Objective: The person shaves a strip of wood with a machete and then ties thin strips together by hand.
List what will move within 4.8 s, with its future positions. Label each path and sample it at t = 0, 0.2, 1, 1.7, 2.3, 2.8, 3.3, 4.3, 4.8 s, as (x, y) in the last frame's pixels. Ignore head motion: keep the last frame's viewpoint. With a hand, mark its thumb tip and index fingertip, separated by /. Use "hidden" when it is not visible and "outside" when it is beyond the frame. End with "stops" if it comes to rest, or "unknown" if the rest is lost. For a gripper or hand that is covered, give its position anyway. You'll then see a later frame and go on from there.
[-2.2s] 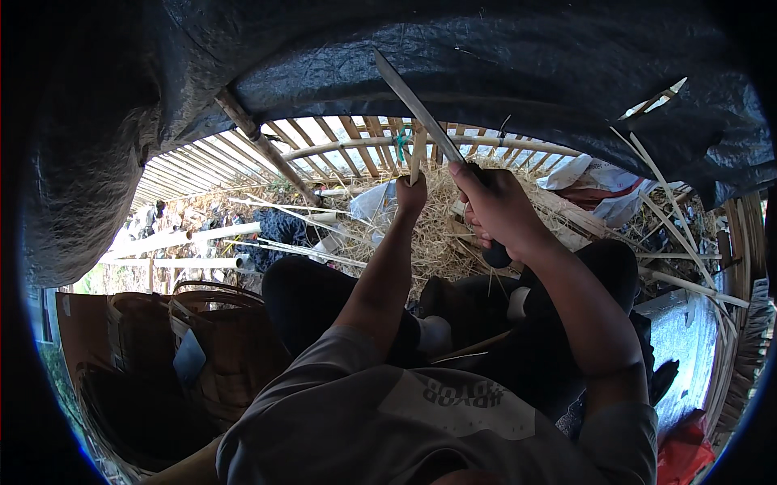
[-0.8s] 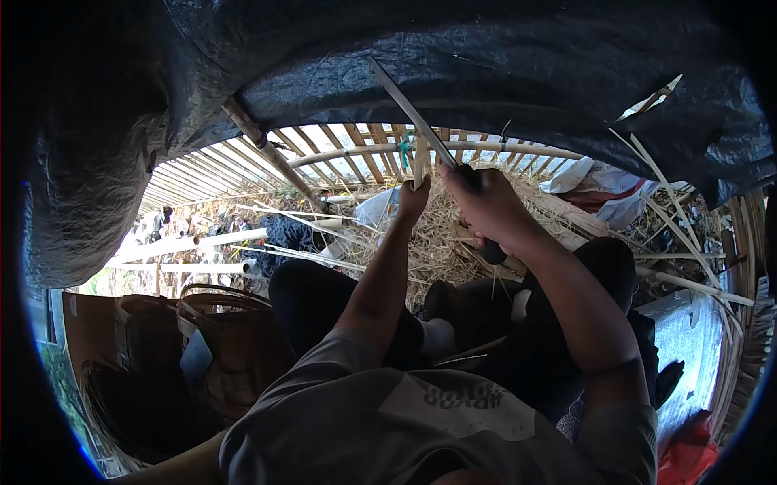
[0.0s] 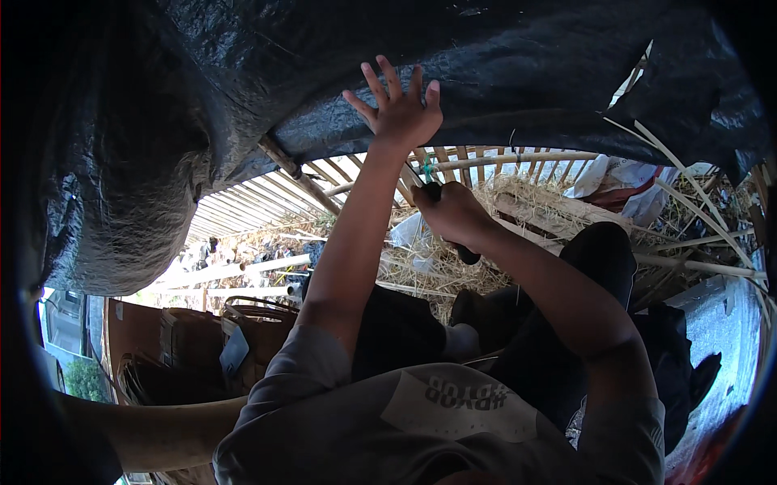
machete with black handle: (415, 177) (413, 166) (413, 163) (417, 167) (418, 159) (419, 164) (431, 163) (416, 154) (418, 111)
pale bamboo strip: (410, 189) (415, 180) (420, 186) (423, 201) (425, 183) (425, 184) (439, 204) (426, 190) (426, 186)
left hand: (434, 91)/(411, 69) (422, 33)/(389, 0) (408, 60)/(416, 35) (415, 92)/(415, 62) (401, 49)/(397, 14) (406, 57)/(402, 25) (398, 183)/(388, 163) (438, 185)/(437, 196) (434, 186)/(436, 205)
right hand: (417, 192)/(432, 216) (417, 188)/(434, 202) (424, 189)/(446, 219) (430, 186)/(447, 210) (432, 190)/(447, 207) (436, 194)/(454, 208) (440, 186)/(462, 215) (429, 177)/(445, 204) (423, 128)/(443, 167)

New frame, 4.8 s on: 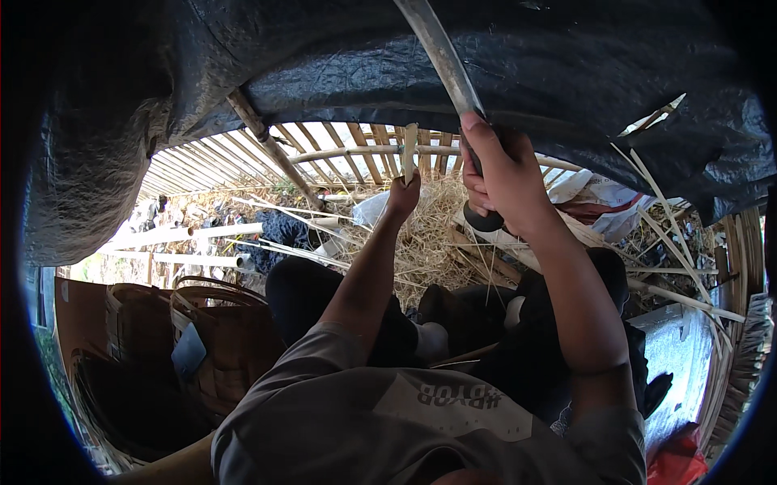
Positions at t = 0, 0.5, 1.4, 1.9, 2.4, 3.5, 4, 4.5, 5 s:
machete with black handle: (461, 93) (426, 132) (437, 143) (516, 140) (488, 191) (490, 191) (488, 189) (487, 188) (531, 167)
pale bamboo strip: (408, 170) (411, 173) (420, 179) (428, 186) (446, 207) (448, 209) (446, 209) (446, 209) (445, 203)
left hand: (417, 171)/(415, 191) (419, 170)/(420, 189) (426, 179)/(422, 196) (433, 187)/(430, 202) (449, 204)/(446, 214) (452, 207)/(447, 218) (451, 205)/(445, 220) stops
right hand: (465, 116)/(474, 165) (438, 162)/(452, 195) (451, 188)/(470, 205) (501, 200)/(510, 222) (485, 261)/(493, 283) (489, 257)/(493, 270) (487, 256)/(493, 273) (488, 254)/(491, 271) (512, 233)/(513, 256)

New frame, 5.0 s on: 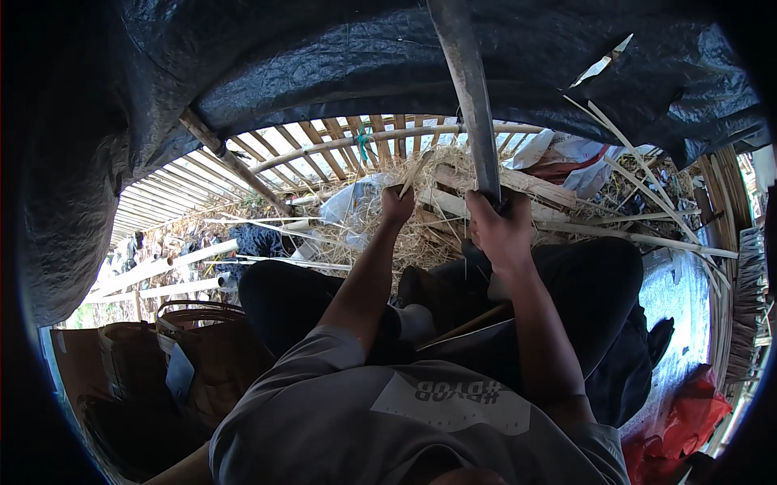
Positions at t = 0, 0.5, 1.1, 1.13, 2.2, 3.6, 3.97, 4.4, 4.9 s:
machete with black handle: (478, 127) (433, 158) (433, 162) (435, 160) (424, 143) (401, 139) (386, 140) (378, 139) (380, 136)
pale bamboo strip: (407, 184) (407, 188) (410, 194) (411, 193) (409, 182) (402, 167) (388, 170) (379, 170) (376, 171)
left hand: (409, 182)/(407, 197) (410, 185)/(408, 198) (414, 190)/(410, 201) (414, 190)/(411, 201) outside (378, 124)/(362, 124) (353, 132)/(348, 127) (344, 134)/(340, 127) (356, 145)/(362, 137)
right hand: (470, 197)/(475, 220) (453, 215)/(459, 233) (465, 216)/(478, 232) (468, 213)/(482, 226) (456, 179)/(466, 191) (431, 162)/(447, 159) (416, 158)/(428, 157) (406, 155)/(418, 159) (403, 160)/(417, 169)

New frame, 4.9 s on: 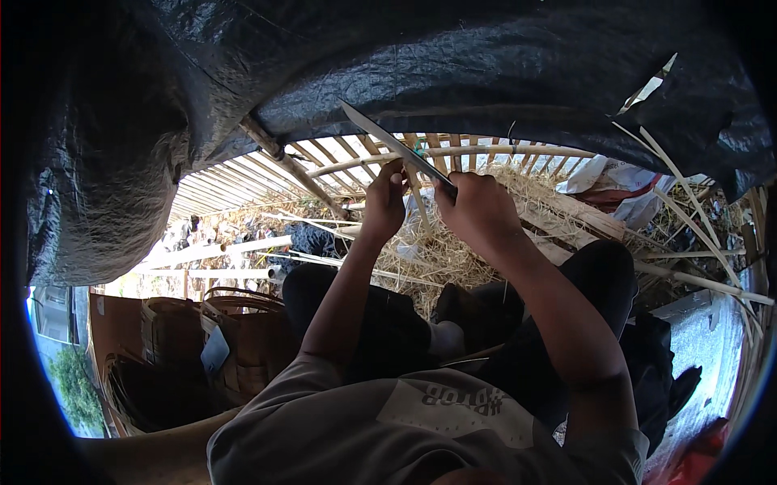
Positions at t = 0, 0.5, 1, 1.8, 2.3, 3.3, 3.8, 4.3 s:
machete with black handle: (419, 164) (419, 164) (423, 150) (431, 152) (431, 151) (427, 143) (430, 144) (438, 143)
pale bamboo strip: (416, 194) (417, 197) (417, 192) (422, 187) (425, 187) (428, 176) (430, 176) (435, 174)
left hand: (398, 169)/(406, 161) (411, 179)/(405, 174) (411, 170)/(411, 165) (421, 172)/(424, 172) (426, 177)/(429, 175) (427, 189)/(431, 183) (431, 187)/(432, 186) (441, 179)/(439, 179)
right hand: (439, 188)/(454, 197) (442, 191)/(457, 201) (435, 169)/(441, 197) (447, 180)/(459, 196) (450, 182)/(462, 192) (445, 172)/(458, 177) (443, 166)/(460, 174) (452, 156)/(470, 150)

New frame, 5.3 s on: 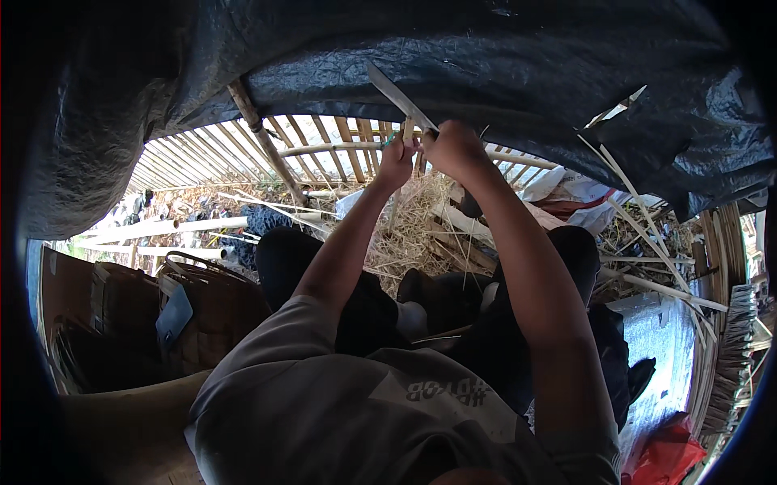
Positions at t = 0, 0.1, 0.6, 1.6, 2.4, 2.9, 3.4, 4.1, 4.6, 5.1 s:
machete with black handle: (422, 121) (431, 132) (436, 138) (423, 138) (405, 198) (442, 97) (453, 110) (450, 107) (410, 141) (445, 118)
pale bamboo strip: (404, 155) (408, 159) (401, 153) (399, 168) (406, 175) (391, 176) (429, 167) (436, 153) (331, 160) (309, 151)
left hand: (414, 142)/(414, 146) (420, 144)/(418, 147) (410, 139)/(408, 148) (401, 175)/(403, 178) (405, 190)/(404, 191) (395, 186)/(400, 188) (408, 198)/(412, 183) (403, 176)/(409, 142) (327, 138)/(334, 136) (292, 159)/(309, 142)
right hand: (425, 139)/(439, 144) (431, 147)/(434, 165) (443, 164)/(447, 184) (429, 169)/(435, 185) (408, 212)/(419, 218) (451, 131)/(453, 145) (428, 153)/(438, 151) (425, 156)/(432, 158) (419, 184)/(431, 175) (439, 157)/(450, 157)

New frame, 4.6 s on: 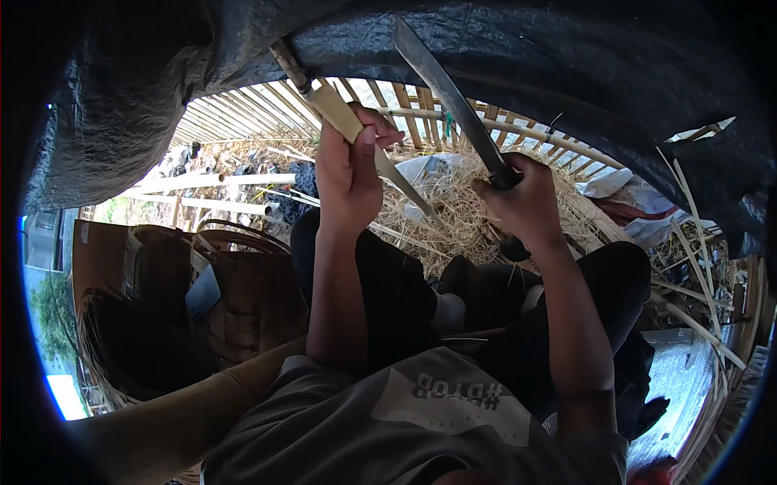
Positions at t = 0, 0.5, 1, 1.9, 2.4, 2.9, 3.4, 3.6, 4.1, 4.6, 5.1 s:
machete with black handle: (474, 131) (518, 111) (531, 111) (457, 76) (431, 53) (420, 73) (440, 75) (477, 84) (486, 164) (459, 195) (451, 198)
pale bamboo strip: (374, 155) (334, 168) (420, 142) (434, 129) (434, 129) (436, 129) (446, 133) (459, 139) (481, 188) (474, 206) (466, 208)
left hand: (369, 128)/(379, 125) (306, 189)/(338, 148) (436, 131)/(433, 151) (449, 127)/(450, 143) (446, 124)/(446, 141) (446, 125)/(445, 142) (457, 132)/(453, 147) (469, 148)/(464, 148) (518, 23)/outside (469, 84)/(474, 70) (453, 90)/(462, 78)
right hand: (479, 185)/(494, 174) (506, 158)/(519, 159) (526, 156)/(524, 162) (487, 105)/(497, 156) (460, 73)/(476, 128) (439, 94)/(463, 144) (465, 96)/(494, 145) (500, 111)/(523, 162) (493, 208)/(515, 230) (468, 232)/(495, 256) (468, 228)/(488, 252)

